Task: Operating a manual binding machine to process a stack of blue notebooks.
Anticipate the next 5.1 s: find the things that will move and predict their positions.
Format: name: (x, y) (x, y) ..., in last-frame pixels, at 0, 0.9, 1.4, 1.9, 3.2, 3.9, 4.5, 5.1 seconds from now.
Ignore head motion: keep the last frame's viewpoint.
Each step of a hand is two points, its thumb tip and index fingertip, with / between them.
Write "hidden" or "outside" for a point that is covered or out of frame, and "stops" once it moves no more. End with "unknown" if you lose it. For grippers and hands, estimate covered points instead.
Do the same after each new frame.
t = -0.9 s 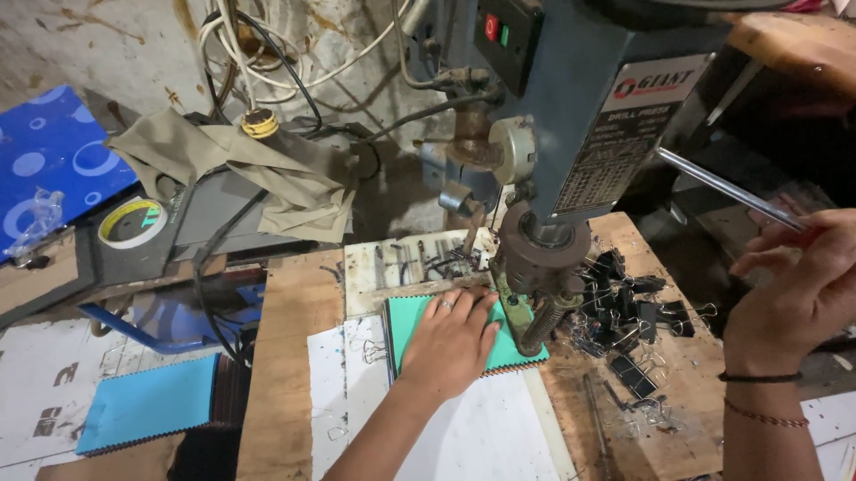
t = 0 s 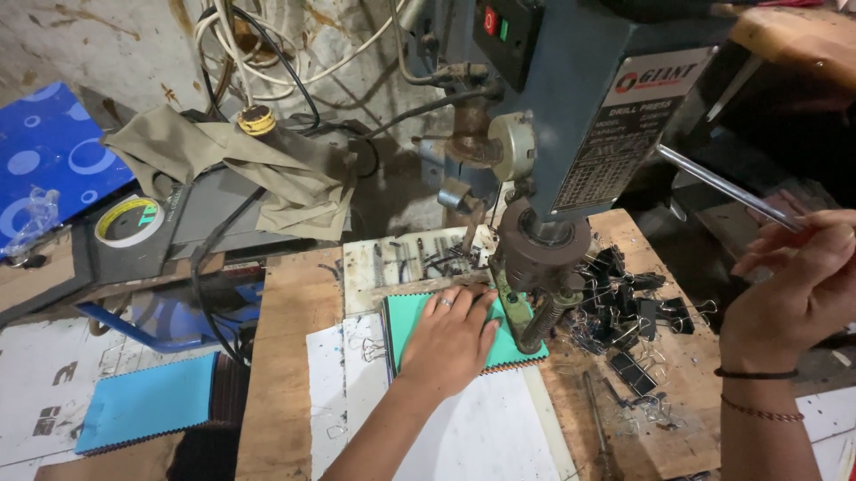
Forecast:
chrome drill press feed lever: (737, 192) (734, 196) (730, 197) (729, 199) (720, 202) (713, 204) (706, 205) (703, 207)
right hand: (844, 234)/(803, 226) (832, 239)/(790, 233) (821, 241)/(785, 232) (817, 245)/(781, 235) (800, 251)/(770, 245) (788, 257)/(765, 243) (772, 260)/(759, 246) (764, 263)/(749, 248)

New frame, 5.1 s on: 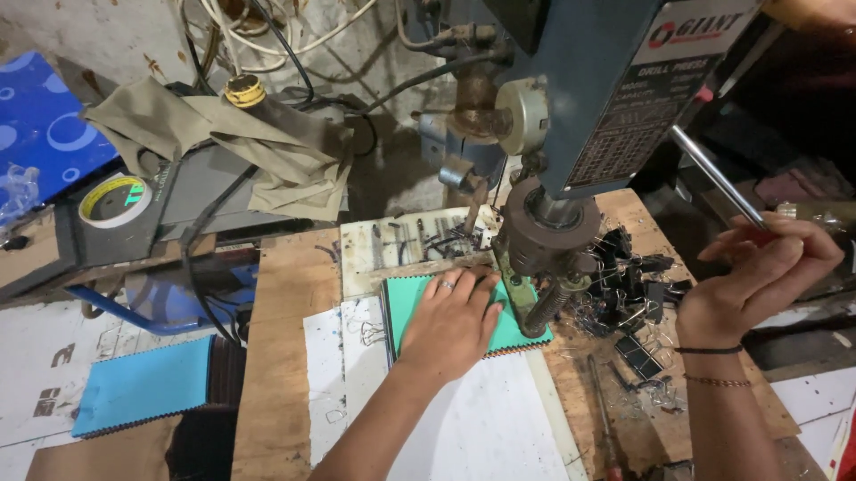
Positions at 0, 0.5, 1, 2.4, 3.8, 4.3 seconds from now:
chrome drill press feed lever: (725, 184) (721, 184) (719, 184) (710, 190) (684, 166) (676, 166)
right hand: (791, 245)/(773, 228) (783, 246)/(765, 229) (779, 246)/(763, 229) (760, 235)/(738, 212) (684, 166)/(705, 218) (677, 166)/(693, 213)

